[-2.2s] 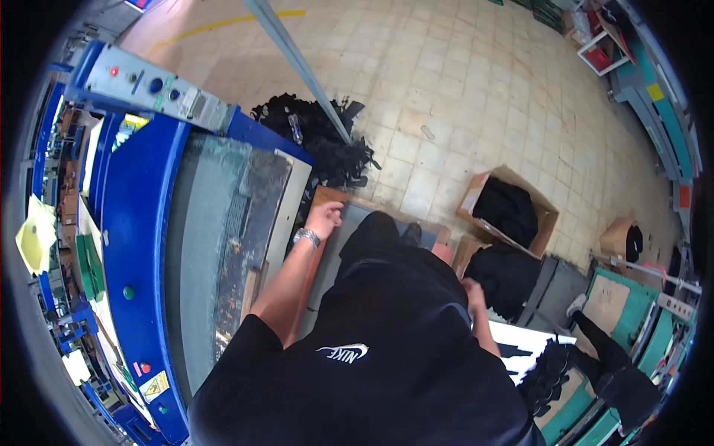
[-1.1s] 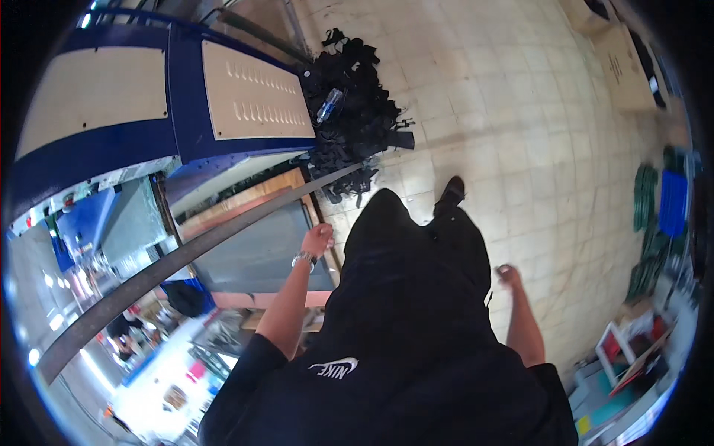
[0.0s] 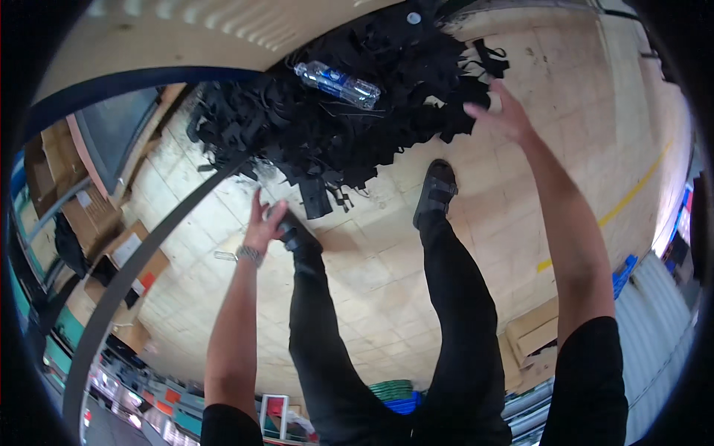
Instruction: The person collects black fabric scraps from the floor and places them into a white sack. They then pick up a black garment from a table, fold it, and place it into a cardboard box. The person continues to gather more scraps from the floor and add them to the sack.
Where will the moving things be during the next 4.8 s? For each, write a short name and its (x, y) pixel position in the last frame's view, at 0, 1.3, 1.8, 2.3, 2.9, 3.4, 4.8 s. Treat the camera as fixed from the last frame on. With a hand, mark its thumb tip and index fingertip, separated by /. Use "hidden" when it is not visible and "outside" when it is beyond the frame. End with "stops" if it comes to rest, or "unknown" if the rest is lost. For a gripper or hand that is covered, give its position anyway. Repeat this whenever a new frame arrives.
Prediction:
large bundle of black fabric scraps: (340, 111) (324, 119) (332, 110) (366, 119) (478, 217) (544, 414) hidden
clear plastic bottle: (338, 85) (309, 85) (332, 81) (380, 160) (510, 370) hidden hidden
left hand: (281, 207)/(257, 190) (291, 105)/(256, 116) (298, 114)/(281, 118) (358, 182)/(350, 172) (467, 352)/(464, 321) outside unknown
right hand: (464, 111)/(481, 76) (323, 103)/(342, 61) (345, 88)/(349, 70) (389, 166)/(398, 144) (509, 359)/(537, 324) unknown

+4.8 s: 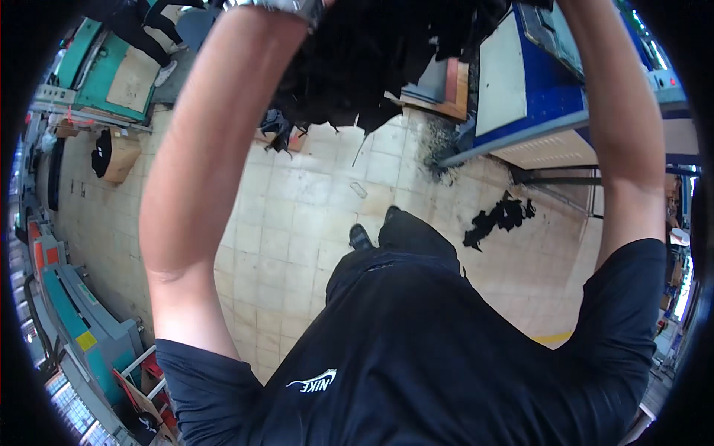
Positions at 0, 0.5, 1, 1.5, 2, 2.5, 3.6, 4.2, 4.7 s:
large bundle of black fabric scraps: (374, 50) outside outside hidden hidden hidden outside outside outside

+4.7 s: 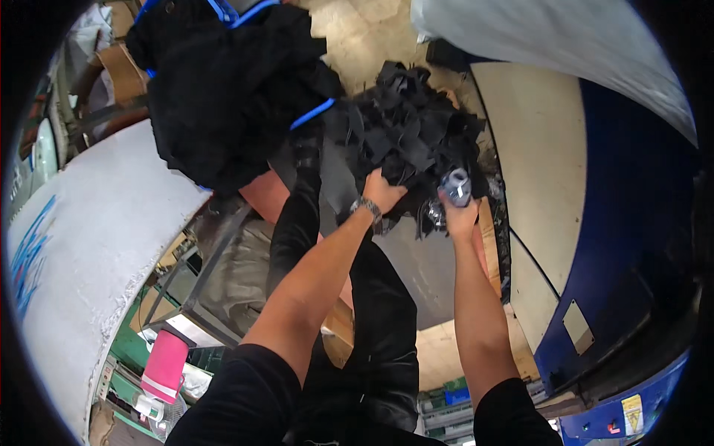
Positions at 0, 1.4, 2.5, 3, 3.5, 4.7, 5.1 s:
clear plastic bottle: (455, 190) (428, 169) hidden hidden hidden hidden hidden
white woven sack: (569, 45) (569, 45) hidden hidden hidden (596, 10) (573, 11)
left hand: (403, 188)/(396, 173) (403, 231)/(402, 203) unknown
right hand: (442, 194)/(456, 189) (405, 188)/(415, 179) unknown

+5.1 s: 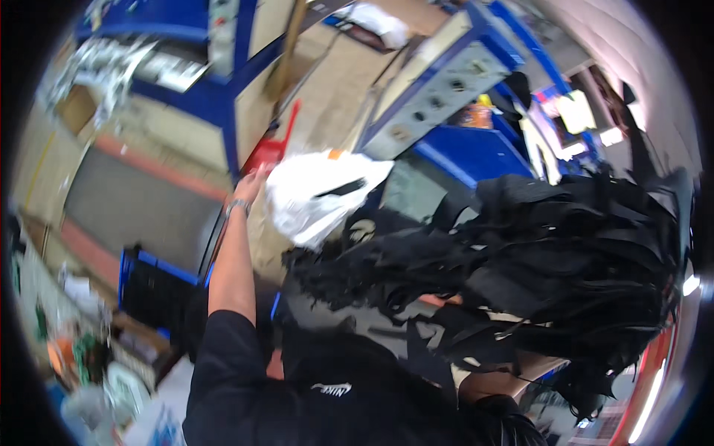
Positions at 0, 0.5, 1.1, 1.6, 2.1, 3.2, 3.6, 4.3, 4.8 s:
large bundle of black fabric scraps: (541, 268) (538, 293) (475, 137) (367, 121) (352, 156) (350, 180) (345, 191) stops
white woven sack: (318, 195) (331, 190) (308, 163) (283, 212) (282, 198) (331, 194) (311, 195) (321, 204) (320, 214)
left hand: (263, 168)/(255, 177) (307, 204)/(306, 181) (308, 158)/(298, 175) (275, 160)/(291, 159) (282, 154)/(292, 150) (338, 216)/(334, 228) (301, 207)/(300, 207) (316, 234)/(297, 213) (309, 326)/(291, 316)
right hand: (589, 283)/(585, 271) (613, 283)/(609, 270) (557, 154)/(545, 140) (402, 125)/(387, 114) (330, 175)/(339, 169) (289, 187)/(287, 178) (288, 215)/(291, 211) (399, 352)/(402, 353) (429, 321)/(426, 317)

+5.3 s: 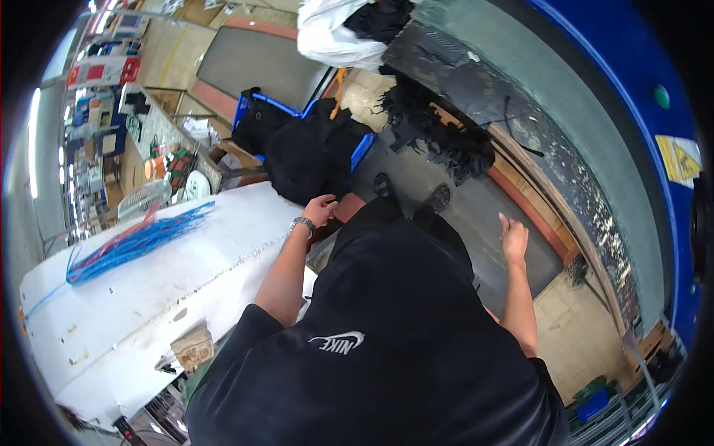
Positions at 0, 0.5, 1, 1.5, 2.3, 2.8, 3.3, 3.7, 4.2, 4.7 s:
flat black fabric piece: hidden hidden hidden hidden (412, 184) (523, 183) (460, 146) (453, 147) (434, 162) (398, 146)
small bundle of black fabric scraps: (441, 132) (441, 132) (441, 132) (441, 132) (441, 132) (441, 132) (443, 152) (437, 146) (410, 151) (361, 133)
left hand: (336, 203)/(334, 197) (318, 214)/(319, 213) (298, 182)/(292, 185) (294, 167)/(292, 169) (418, 212)/(427, 193) (517, 209)/(528, 202) (456, 180)/(457, 172) (448, 174)/(448, 166) (425, 182)/(423, 164) (362, 194)/(361, 171)
right hand: (501, 216)/(506, 230) (493, 211)/(500, 221) (415, 188)/(429, 193) (419, 196)/(426, 199) (421, 185)/(415, 196) (496, 172)/(505, 180) (456, 146)/(479, 140) (454, 148)/(469, 138) (440, 141)/(445, 139) (407, 121)/(412, 121)

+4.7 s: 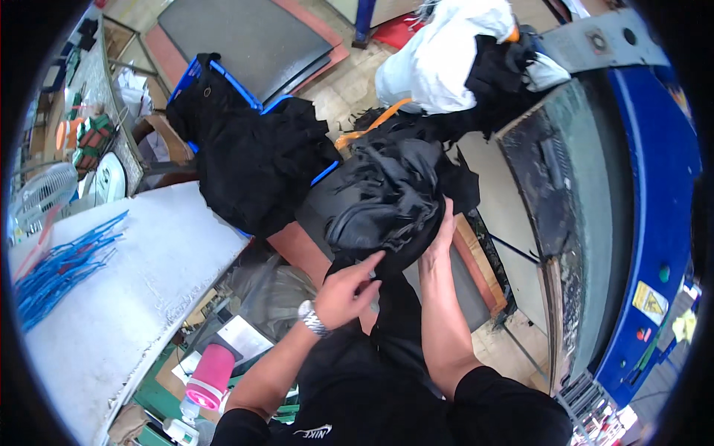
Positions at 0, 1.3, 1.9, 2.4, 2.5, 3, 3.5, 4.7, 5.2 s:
white woven sack: (441, 61) (457, 49) (445, 54) (440, 50) (442, 46) (431, 28) (445, 20) (442, 17) (427, 63)
flat black fabric piece: (430, 229) hidden hidden (648, 162) (620, 139) (509, 44) hidden hidden hidden
small bundle of black fabric scraps: (385, 195) hidden hidden (618, 90) (577, 74) (541, 40) (525, 36) (529, 50) hidden
left hand: (375, 287)/(380, 256) (492, 67)/(436, 50) (437, 2)/(430, 16) outside/(428, 16) outside/(433, 16) outside/(436, 8) (499, 18)/(490, 41) outside (375, 132)/(361, 96)

